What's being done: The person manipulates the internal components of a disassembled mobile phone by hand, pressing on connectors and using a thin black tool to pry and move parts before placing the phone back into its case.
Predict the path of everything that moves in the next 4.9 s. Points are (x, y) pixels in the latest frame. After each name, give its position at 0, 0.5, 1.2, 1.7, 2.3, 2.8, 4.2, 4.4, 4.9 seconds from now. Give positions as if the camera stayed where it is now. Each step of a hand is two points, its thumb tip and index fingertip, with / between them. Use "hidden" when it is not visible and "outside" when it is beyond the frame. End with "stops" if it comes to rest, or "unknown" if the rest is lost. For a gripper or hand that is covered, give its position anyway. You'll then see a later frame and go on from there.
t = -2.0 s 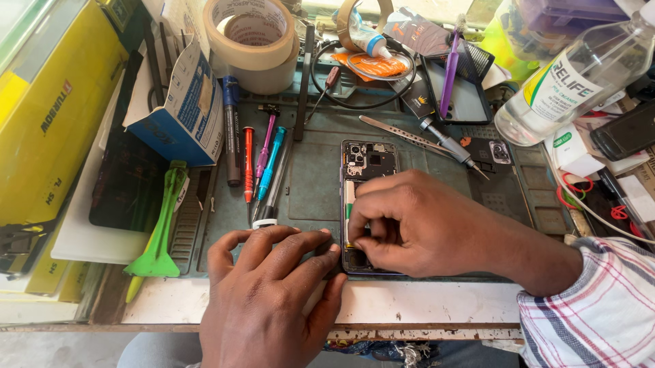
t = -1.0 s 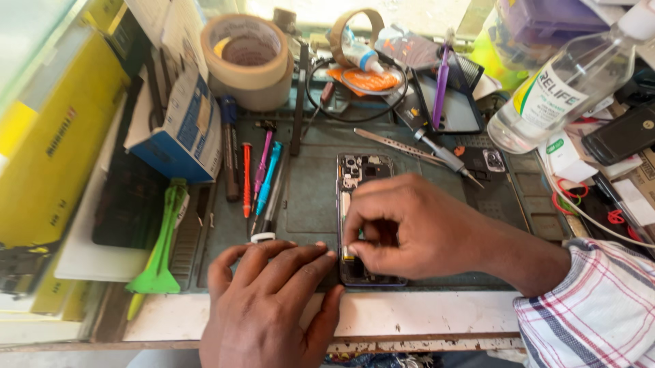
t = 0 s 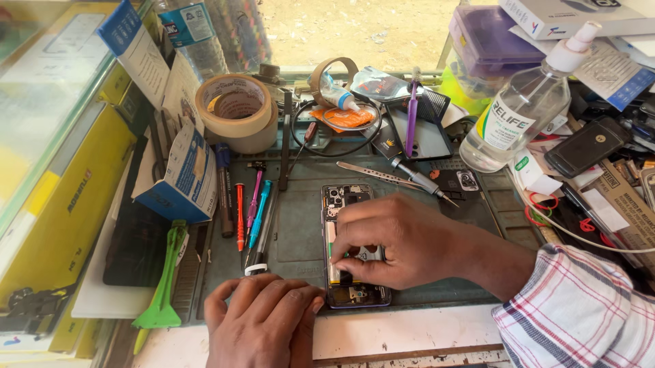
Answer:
left hand: (314, 302)/(314, 294) (339, 299)/(322, 268) (324, 307)/(312, 284) (326, 311)/(314, 291) (315, 299)/(313, 294) (320, 293)/(311, 284) (322, 329)/(310, 311) (329, 333)/(315, 289) (329, 331)/(317, 290)
right hand: (344, 269)/(346, 260) (349, 263)/(346, 254) (346, 284)/(347, 276) (345, 284)/(349, 274) (336, 290)/(334, 282) (352, 269)/(342, 260) (353, 294)/(344, 289) (356, 296)/(349, 291) (352, 298)/(343, 296)

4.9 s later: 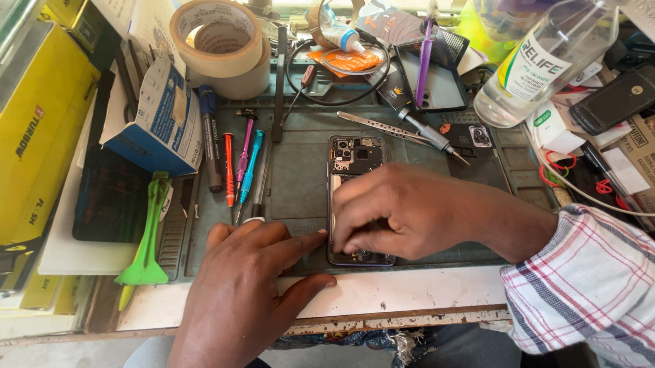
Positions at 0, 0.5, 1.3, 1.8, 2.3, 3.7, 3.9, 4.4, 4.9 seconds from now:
left hand: (327, 285)/(315, 242) (327, 285)/(315, 242) (328, 283)/(317, 241) (328, 283)/(315, 240) (328, 283)/(319, 236) (340, 278)/(324, 226) (357, 277)/(325, 218) (345, 260)/(326, 214) (306, 252)/(317, 221)
right hand: (354, 252)/(344, 250) (355, 251)/(345, 246) (360, 259)/(354, 257) (360, 254)/(352, 254) (366, 257)/(360, 252) (345, 210)/(350, 210) (353, 228)/(353, 216) (355, 206)/(348, 200) (360, 183)/(337, 178)

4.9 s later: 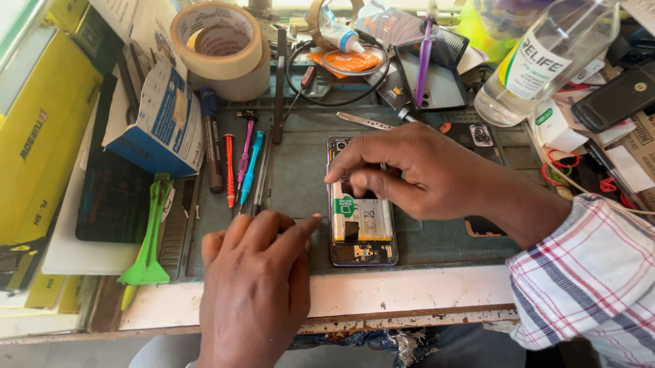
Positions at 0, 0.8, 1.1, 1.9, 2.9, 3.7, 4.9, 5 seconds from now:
left hand: (303, 250)/(314, 219) (321, 256)/(316, 240) (321, 257)/(318, 242) (320, 258)/(319, 246) (319, 260)/(318, 248) (317, 259)/(316, 247) (389, 306)/(341, 206) (391, 304)/(340, 208)
right hand: (356, 181)/(333, 176) (371, 253)/(361, 250) (377, 257)/(367, 251) (369, 258)/(361, 254) (362, 251)/(359, 248) (358, 251)/(352, 249) (351, 169)/(344, 161) (353, 168)/(343, 161)

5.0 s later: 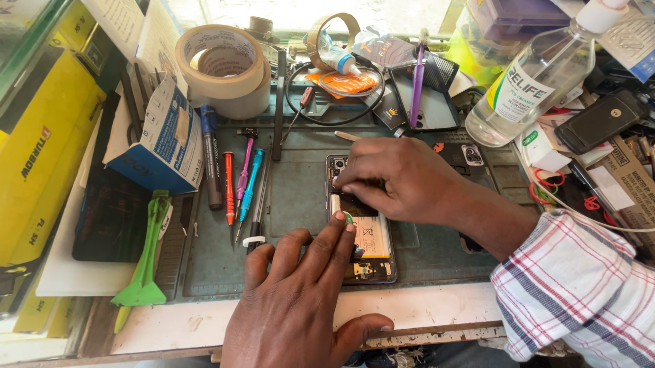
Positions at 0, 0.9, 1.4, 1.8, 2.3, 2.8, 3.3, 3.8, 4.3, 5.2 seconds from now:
left hand: (389, 326)/(338, 229) (384, 325)/(346, 234) (367, 299)/(347, 237) (361, 295)/(348, 235) stops
right hand: (350, 191)/(341, 184) (352, 207)/(345, 200) (348, 153)/(348, 147) (345, 163)/(345, 158) (344, 165)/(343, 161) (346, 200)/(345, 194) (341, 190)/(340, 184) (344, 189)/(341, 184) (348, 196)/(342, 188) (348, 201)/(343, 194)

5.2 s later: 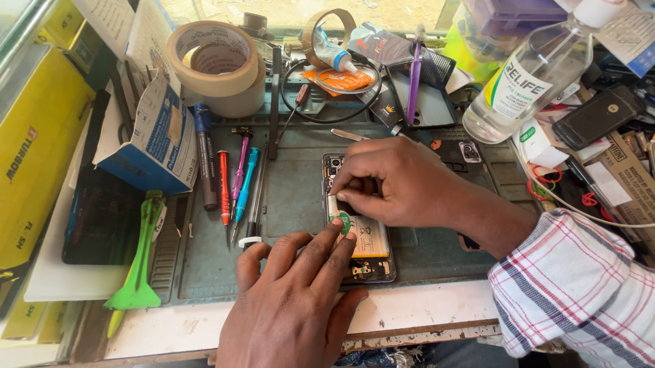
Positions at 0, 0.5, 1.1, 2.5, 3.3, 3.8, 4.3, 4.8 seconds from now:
left hand: (357, 294)/(341, 238) (360, 301)/(344, 239) (363, 314)/(347, 247) (340, 298)/(346, 258) (341, 296)/(345, 260) (333, 300)/(348, 263) (346, 295)/(313, 268) (344, 295)/(312, 259)
right hand: (343, 199)/(339, 193) (346, 199)/(340, 192) (347, 210)/(346, 201) (350, 239)/(349, 230) (344, 243)/(347, 233) (351, 251)/(345, 247) (352, 262)/(343, 256) (350, 267)/(344, 260)

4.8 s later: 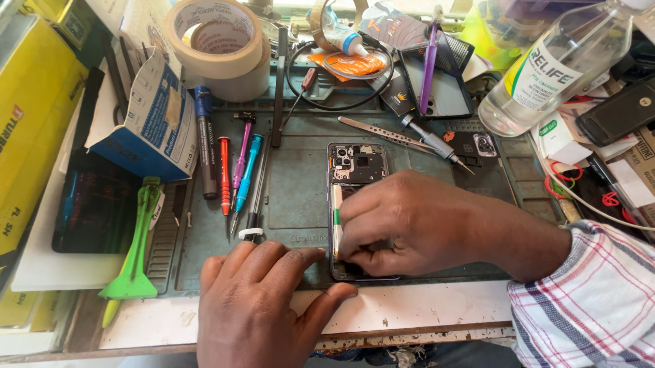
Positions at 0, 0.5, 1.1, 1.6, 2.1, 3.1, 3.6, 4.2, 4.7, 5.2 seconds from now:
opened smartphone with exposed battery: (361, 212) (361, 212) (361, 212) (361, 212) (361, 212) (372, 207) stops
small thin black phone part: hidden hidden hidden hidden hidden hidden (420, 259) (450, 205) (444, 201) (441, 197)
left hand: (349, 292)/(317, 253) (346, 293)/(317, 254) (346, 293)/(319, 254) (338, 292)/(321, 252) (339, 292)/(326, 254) (366, 322)/(365, 278) (366, 321)/(365, 277) (367, 327)/(365, 278) (369, 323)/(363, 275) (362, 304)/(349, 262)
right hand: (357, 264)/(350, 256) (360, 276)/(353, 271) (366, 279)/(359, 272) (378, 269)/(362, 267) (374, 264)/(356, 263) (418, 265)/(411, 264) (434, 259)/(423, 256) (461, 202)/(456, 201) (448, 189)/(438, 190) (430, 99)/(434, 89)

